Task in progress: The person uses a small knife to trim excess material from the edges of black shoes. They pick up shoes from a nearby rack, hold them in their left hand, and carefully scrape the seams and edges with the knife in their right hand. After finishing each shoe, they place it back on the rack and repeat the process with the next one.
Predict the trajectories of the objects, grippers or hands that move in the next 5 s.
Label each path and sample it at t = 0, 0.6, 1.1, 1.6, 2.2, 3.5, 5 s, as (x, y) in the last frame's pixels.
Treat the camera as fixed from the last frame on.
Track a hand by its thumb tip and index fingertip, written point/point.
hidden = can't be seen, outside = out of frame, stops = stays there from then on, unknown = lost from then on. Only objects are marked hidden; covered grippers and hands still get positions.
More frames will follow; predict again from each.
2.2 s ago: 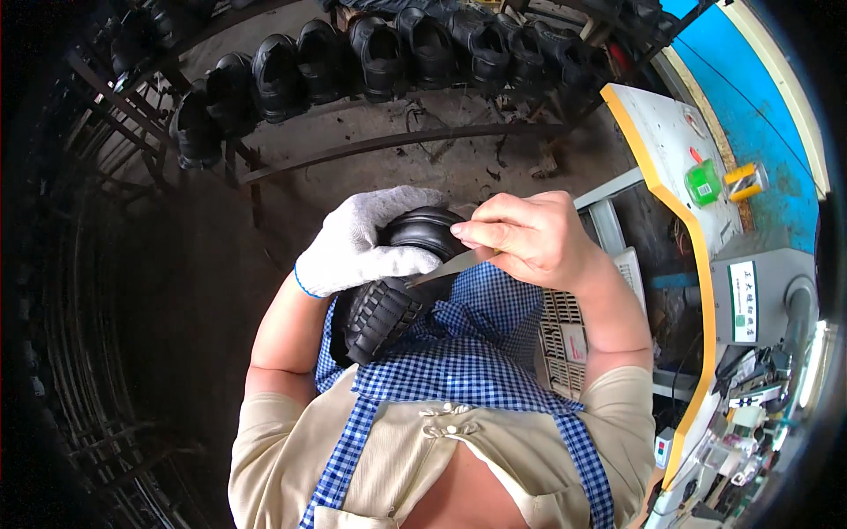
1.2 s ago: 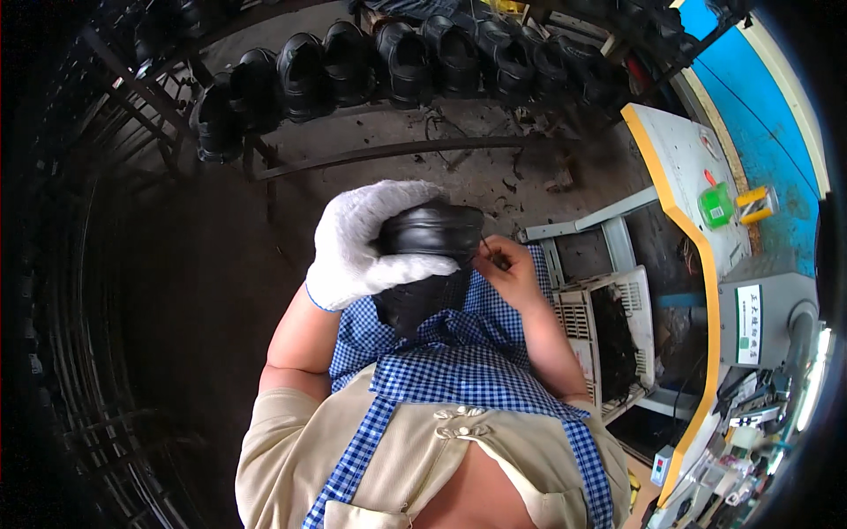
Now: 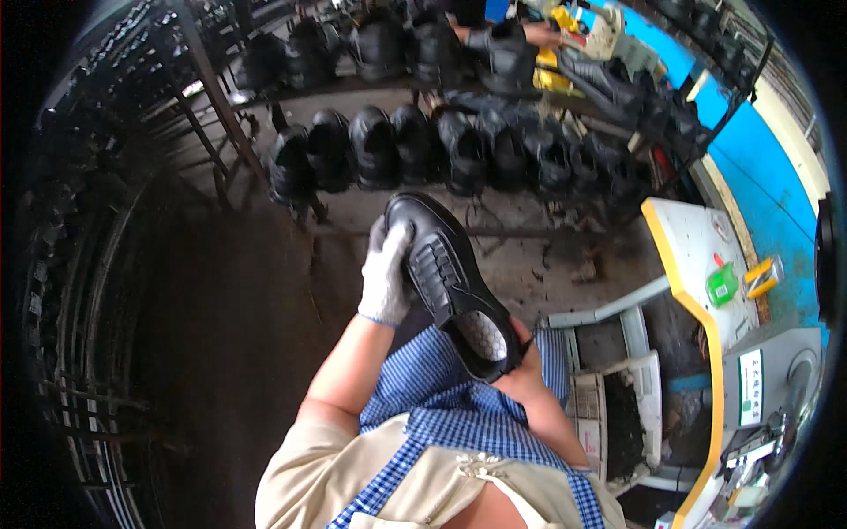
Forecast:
small knife with yellow handle: (527, 344) (472, 303) (509, 305) (498, 308) (507, 308) (512, 329) (534, 343)
black leather shoe: (450, 284) (285, 93) outside outside hidden hidden hidden
black leather shoe: hidden outside outside outside outside (466, 351) (446, 296)
left hand: (398, 224)/(396, 210) (321, 236)/(287, 215) outside unknown
right hand: (476, 373)/(503, 318) (422, 313)/(446, 246) (487, 303)/(499, 286) (482, 308)/(488, 295) (495, 299)/(485, 299) (527, 327)/(523, 312) (506, 365)/(532, 317)

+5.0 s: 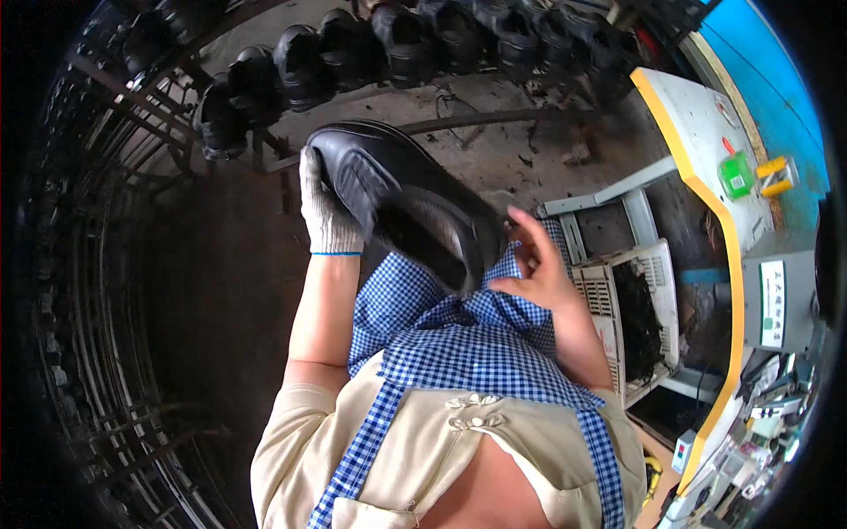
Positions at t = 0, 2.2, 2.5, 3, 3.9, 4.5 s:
small knife with yellow handle: (519, 245) (522, 171) (503, 197) (503, 200) (481, 256) (493, 282)
black leather shoe: (404, 205) (473, 194) (456, 183) (450, 187) (439, 204) (459, 216)
left hand: (309, 153)/(346, 140) (429, 181)/(467, 171) (440, 194)/(457, 170) (432, 195)/(450, 178) (472, 247)/(474, 232) (475, 236)/(482, 226)
right hand: (490, 276)/(511, 213) (526, 216)/(528, 175) (538, 236)/(517, 204) (537, 241)/(517, 206) (525, 237)/(526, 228) (510, 262)/(529, 247)

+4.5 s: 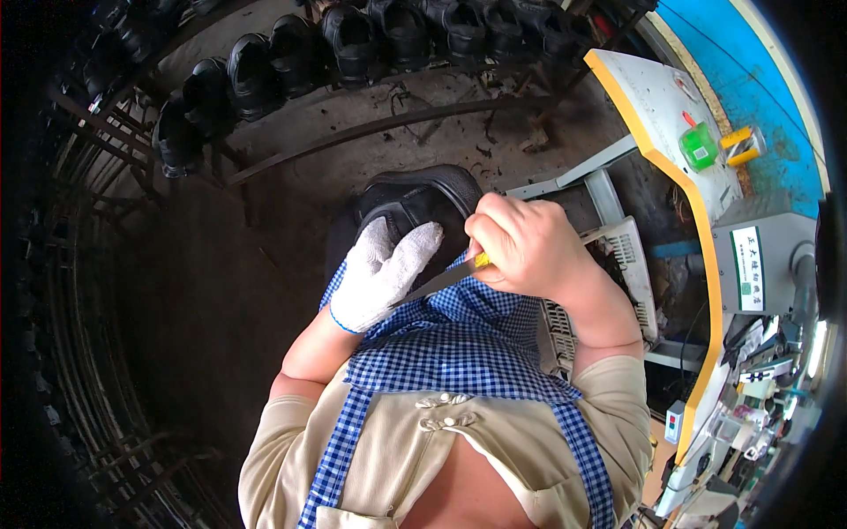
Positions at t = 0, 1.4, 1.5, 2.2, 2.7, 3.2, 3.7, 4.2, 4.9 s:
small knife with yellow handle: (453, 275) (485, 193) (480, 193) (450, 196) (432, 183) (431, 179) (432, 181) (496, 191) (451, 224)
black leather shoe: (413, 212) (415, 152) (435, 141) (128, 10) hidden hidden hidden hidden hidden
black leather shoe: hidden hidden hidden hidden hidden hidden hidden (288, 82) (403, 197)
left hand: (430, 230)/(437, 220) (437, 287)/(450, 267) (450, 286)/(469, 272) (209, 168)/(158, 165) unknown
right hand: (469, 253)/(486, 237) (473, 236)/(442, 205) (473, 231)/(434, 204) (439, 194)/(421, 182) (428, 200)/(417, 198) (427, 192)/(415, 198) (425, 194)/(416, 200) (437, 218)/(464, 126) (460, 213)/(443, 186)

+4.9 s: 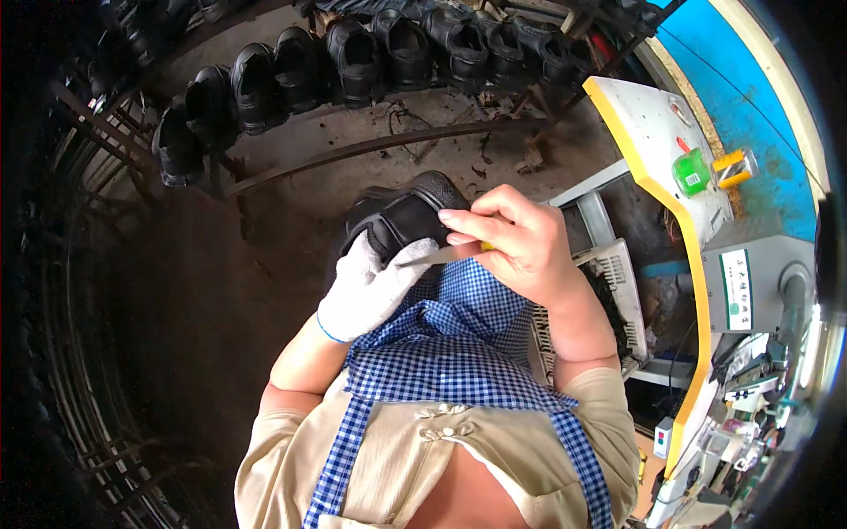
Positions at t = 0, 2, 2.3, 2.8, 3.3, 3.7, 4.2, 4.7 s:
small knife with yellow handle: (453, 253) (428, 198) (408, 190) (391, 133) (410, 173) (485, 199) (436, 233) (510, 188)
black leather shoe: (404, 222) (363, 194) (351, 193) (348, 211) (352, 206) (394, 191) (395, 211) (418, 221)
left hand: (425, 253)/(432, 223) (390, 208)/(388, 196) (379, 209)/(375, 194) (399, 225)/(385, 201) (402, 227)/(396, 211) (374, 202)/(392, 191) (404, 234)/(406, 223) (422, 240)/(431, 224)
right hand: (461, 241)/(446, 217) (450, 245)/(434, 209) (433, 242)/(414, 200) (410, 188)/(400, 147) (417, 198)/(433, 191) (465, 212)/(477, 225) (450, 214)/(449, 201) (490, 198)/(472, 204)

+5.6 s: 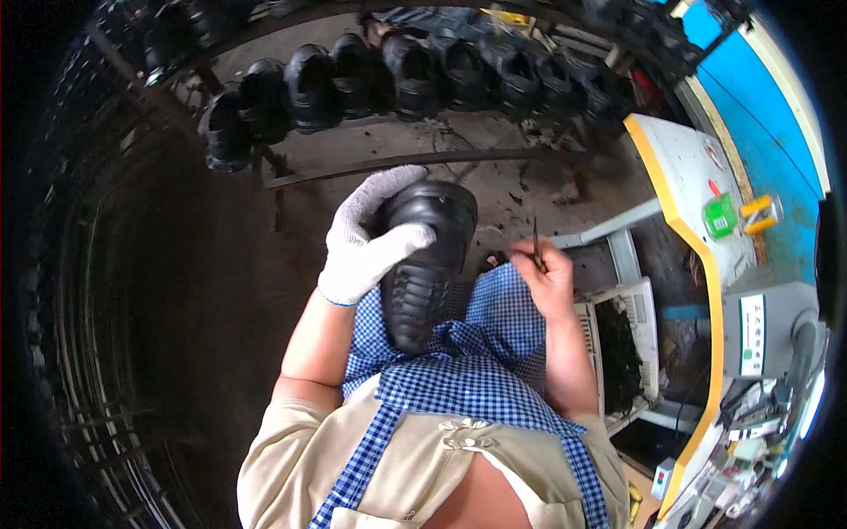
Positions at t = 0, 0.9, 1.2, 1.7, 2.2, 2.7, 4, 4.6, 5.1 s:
small knife with yellow handle: (536, 246) (499, 317) (514, 306) (539, 276) (559, 251) hidden hidden (505, 302) (427, 272)
black leather shoe: (423, 264) (446, 323) (453, 321) (422, 255) (445, 218) (456, 77) hidden hidden hidden
black leather shoe: hidden hidden hidden hidden hidden hidden hidden (355, 258) (384, 308)
left hand: (431, 238)/(416, 175) (490, 315)/(497, 259) (490, 312)/(496, 261) (403, 208)/(406, 166) (343, 166)/(346, 147) (303, 187)/(324, 171) (332, 276)/(339, 263) (293, 207)/(285, 180) (402, 296)/(393, 225)
right hand: (510, 258)/(509, 245) (524, 304)/(530, 288) (528, 298)/(535, 283) (499, 303)/(517, 287) (513, 302)/(508, 243) (559, 226)/(575, 123) unknown

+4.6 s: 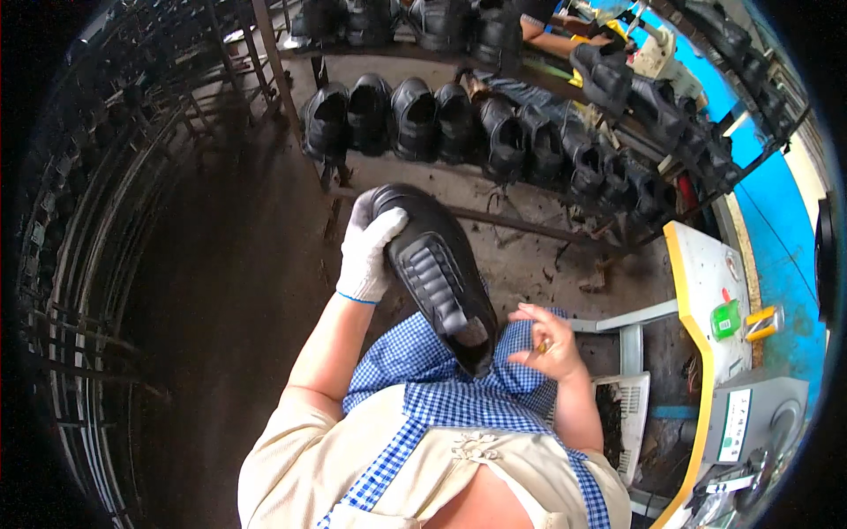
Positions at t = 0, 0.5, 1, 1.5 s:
small knife with yellow handle: (540, 349) (506, 300) (495, 346) (527, 312)
black leather shoe: (434, 275) (457, 321) (456, 344) (461, 345)
left hand: (401, 213)/(392, 189) (479, 313)/(481, 257) (498, 345)/(508, 300) (488, 347)/(497, 301)
right hand: (508, 357)/(520, 308) (513, 294)/(506, 277) (536, 326)/(534, 319) (524, 323)/(531, 314)

